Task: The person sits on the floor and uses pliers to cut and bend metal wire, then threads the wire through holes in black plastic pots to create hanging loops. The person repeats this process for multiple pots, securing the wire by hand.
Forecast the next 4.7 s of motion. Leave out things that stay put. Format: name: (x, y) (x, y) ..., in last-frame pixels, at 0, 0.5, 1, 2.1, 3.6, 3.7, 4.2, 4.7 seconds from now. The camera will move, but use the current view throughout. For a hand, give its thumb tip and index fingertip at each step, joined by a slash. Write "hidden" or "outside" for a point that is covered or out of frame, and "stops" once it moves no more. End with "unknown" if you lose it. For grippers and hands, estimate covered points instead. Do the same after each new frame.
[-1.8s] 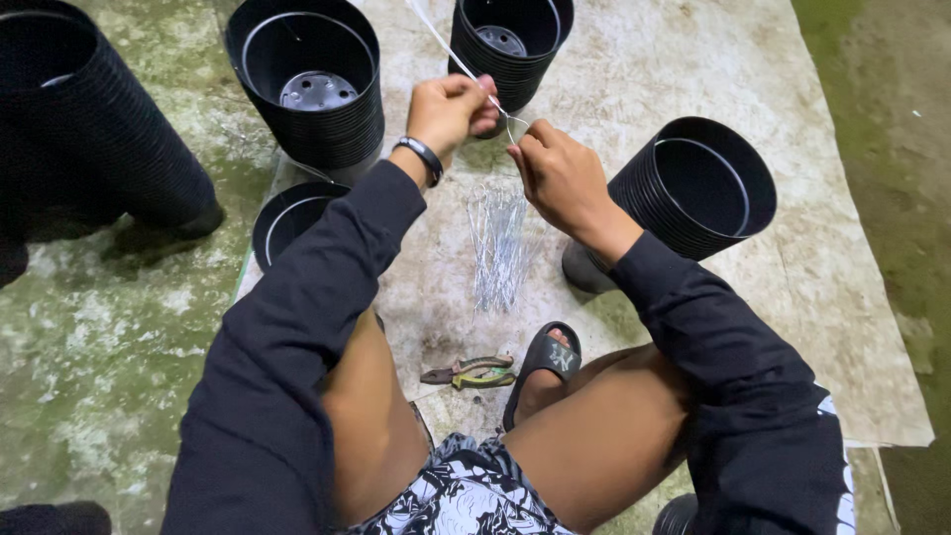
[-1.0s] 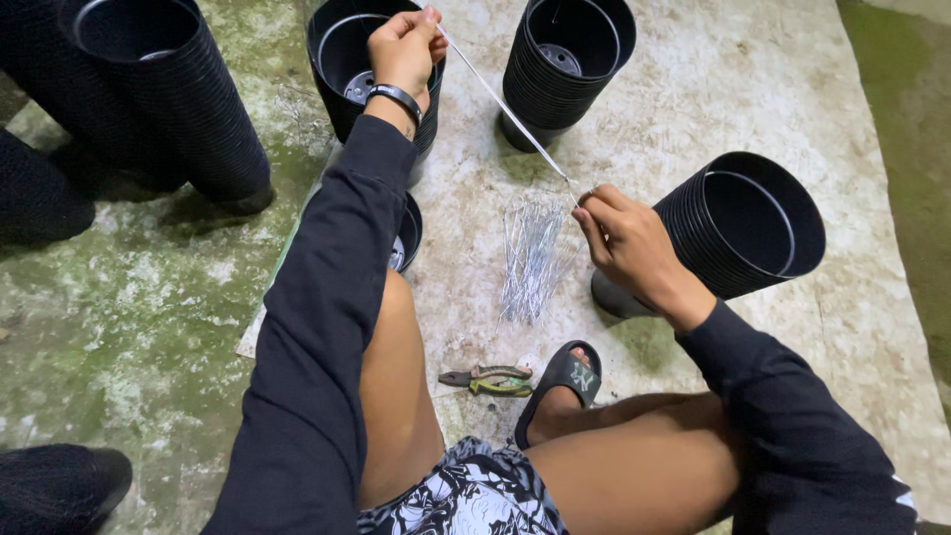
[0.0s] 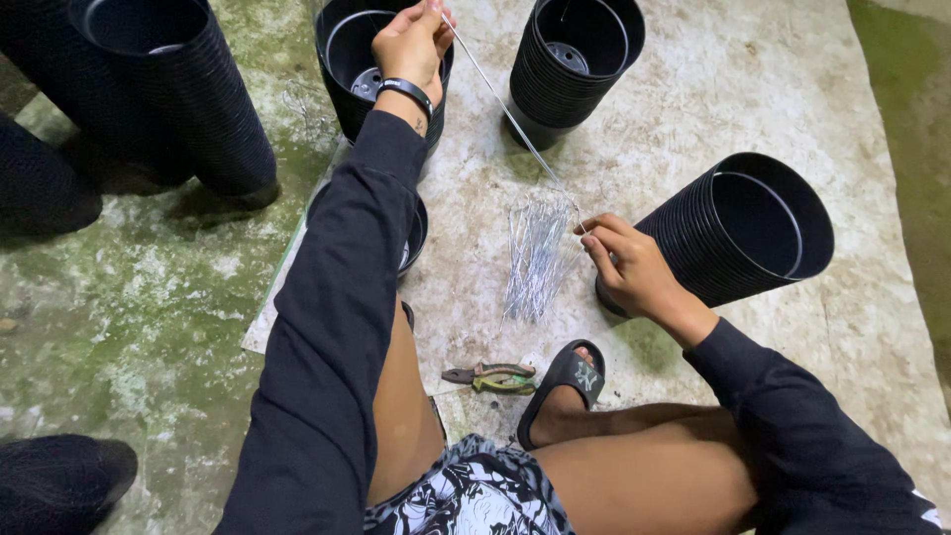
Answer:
pliers with yellow-green handles: (489, 377) (489, 377) (489, 377) (481, 379) (482, 329) stops
long silver wire hanger: (508, 114) (509, 128) (483, 121) hidden (461, 314) stops
left hand: outside outside (465, 16)/(464, 22) (517, 177)/(515, 177) (467, 309)/(469, 312) stops
right hand: (586, 241)/(584, 242) (569, 260)/(568, 260) (523, 311)/(518, 267) (497, 402)/(492, 360) (471, 349)/(454, 327) (471, 348)/(452, 324) (468, 349)/(455, 326) (454, 351)/(460, 347)

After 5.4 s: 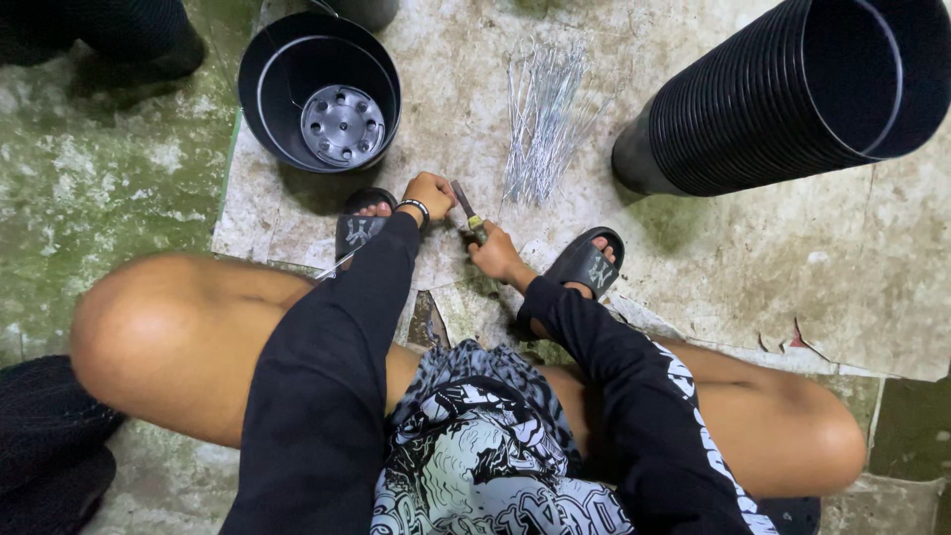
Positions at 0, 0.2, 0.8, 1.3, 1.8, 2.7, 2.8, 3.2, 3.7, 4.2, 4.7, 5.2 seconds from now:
pliers with yellow-green handles: (471, 217) (467, 215) (473, 251) (486, 258) stops
long silver wire hanger: (452, 198) (448, 196) (488, 147) (609, 41) (586, 48) (563, 43) (563, 45) (555, 52) (556, 53) (557, 41) (548, 21) outside
left hand: (460, 196)/(461, 198) (454, 190)/(457, 195) (505, 147)/(502, 149) (605, 38)/(597, 31) (586, 51)/(574, 41) (552, 42)/(540, 38) (550, 43)/(541, 40) (553, 52)/(542, 48) (549, 53)/(542, 50) (552, 43)/(544, 39) (544, 15)/(542, 19) outside
right hand: (462, 238)/(470, 221) (460, 237)/(472, 213) (466, 257)/(477, 224) (616, 10)/(597, 12) (598, 52)/(602, 50) (581, 67)/(588, 43) (579, 70)/(585, 38) (562, 64)/(567, 55) (563, 63)/(572, 60) (561, 53)/(572, 51) (551, 21)/(569, 27) outside

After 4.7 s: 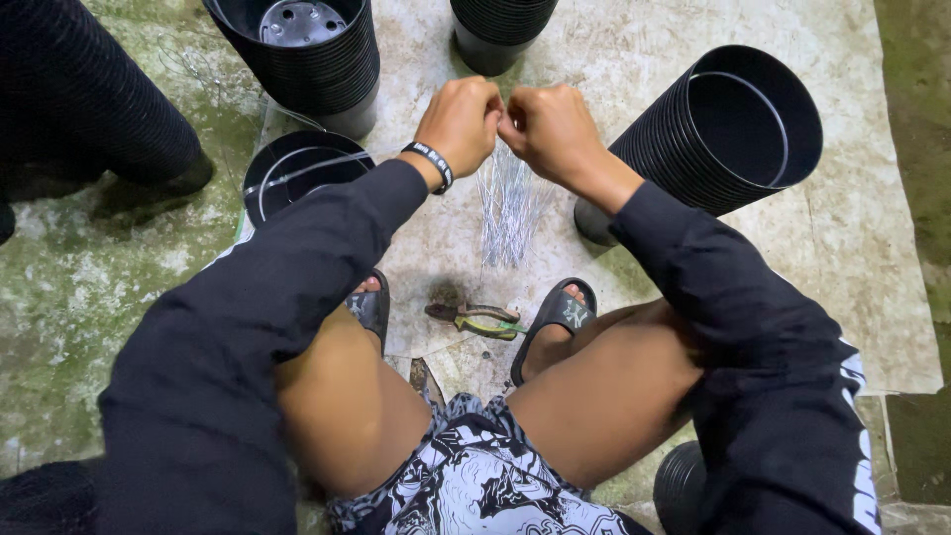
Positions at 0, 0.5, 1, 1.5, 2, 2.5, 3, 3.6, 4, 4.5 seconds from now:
long silver wire hanger: (499, 114) (486, 82) (491, 116) (466, 125) (482, 169) (521, 131) (514, 136) (507, 142) (515, 141) (517, 139)
left hand: (495, 110)/(494, 114) (484, 74)/(487, 73) (475, 122)/(467, 123) (442, 129)/(444, 127) (462, 160)/(466, 161) (510, 134)/(505, 117) (509, 137)/(501, 130) (501, 141)/(493, 135) (514, 142)/(509, 144) (511, 144)/(501, 147)
right hand: (501, 114)/(516, 117) (486, 73)/(499, 77) (569, 77)/(578, 79) (577, 148)/(593, 146) (506, 189)/(499, 172) (527, 146)/(517, 149) (518, 149)/(507, 152) (519, 152)/(513, 163) (518, 154)/(514, 167) (528, 156)/(537, 167)

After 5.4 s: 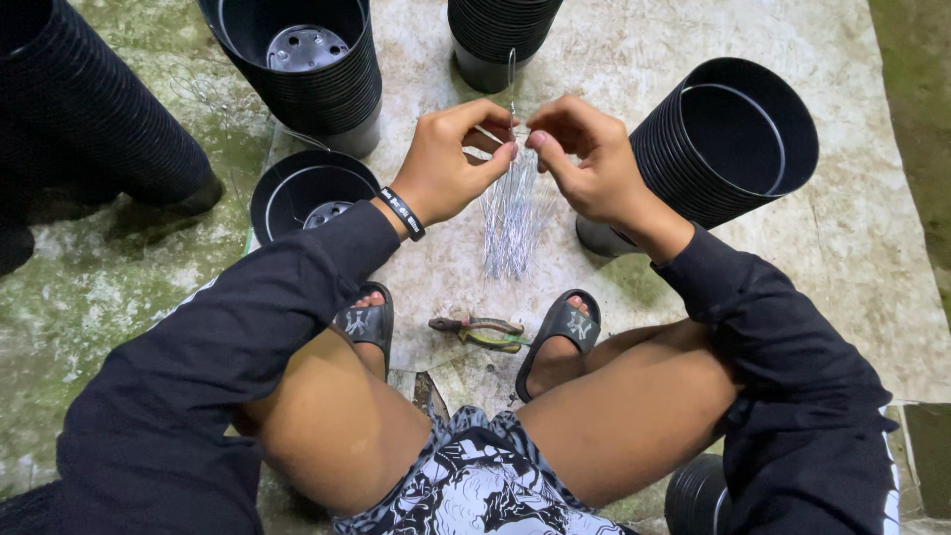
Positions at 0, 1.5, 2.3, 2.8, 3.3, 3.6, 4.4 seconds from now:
long silver wire hanger: (517, 143) (522, 153) (522, 163) (525, 158) (528, 171) (522, 159) (520, 151)
left hand: (511, 148)/(511, 125) (512, 166)/(515, 156) (515, 174)/(512, 164) (514, 174)/(513, 163) (518, 181)/(520, 175) (519, 164)/(518, 154) (518, 157)/(511, 143)
right hand: (533, 140)/(529, 128) (532, 136)/(531, 123) (526, 158)/(533, 139) (534, 148)/(534, 140) (539, 157)/(531, 148) (525, 159)/(525, 149) (521, 157)/(525, 155)

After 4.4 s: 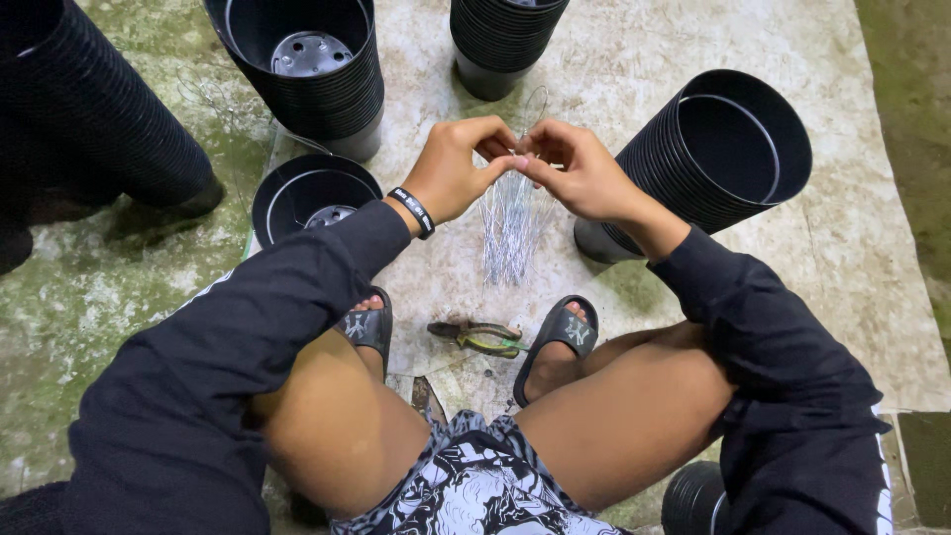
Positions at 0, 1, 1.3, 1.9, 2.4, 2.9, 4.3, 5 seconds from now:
long silver wire hanger: (520, 158) (520, 177) (523, 182) (537, 202) (531, 201) (532, 197) (527, 173) (527, 178)
left hand: (518, 163)/(511, 149) (510, 184)/(505, 177) (514, 194)/(514, 192) (525, 215)/(530, 216) (523, 216)/(512, 212) (514, 217)/(502, 217) (516, 181)/(521, 173) (519, 184)/(521, 177)
right hand: (522, 164)/(525, 162) (528, 178)/(530, 179) (527, 171)/(530, 178) (544, 198)/(541, 197) (535, 205)/(541, 205) (538, 208)/(544, 210) (542, 194)/(533, 183) (535, 189)/(531, 185)

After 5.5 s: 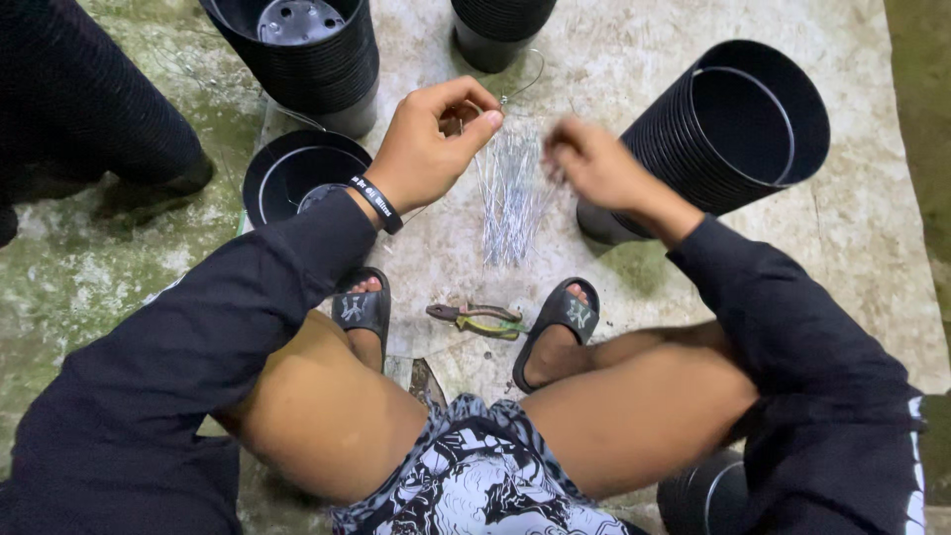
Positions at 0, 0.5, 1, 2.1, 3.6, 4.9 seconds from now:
pliers with yellow-green handles: (475, 318) (468, 319) (469, 288) (468, 208) (472, 219) (480, 318)
long silver wire hanger: (495, 114) (486, 148) (464, 156) (450, 178) (450, 164) (469, 139)
left hand: (497, 123)/(494, 122) (491, 151)/(487, 145) (474, 154)/(466, 153) (449, 173)/(442, 175) (454, 151)/(448, 151) (471, 128)/(477, 124)
right hand: (555, 157)/(541, 154) (478, 342)/(476, 304) (470, 301)/(475, 283) (469, 233)/(457, 206) (454, 232)/(448, 208) (508, 158)/(504, 139)

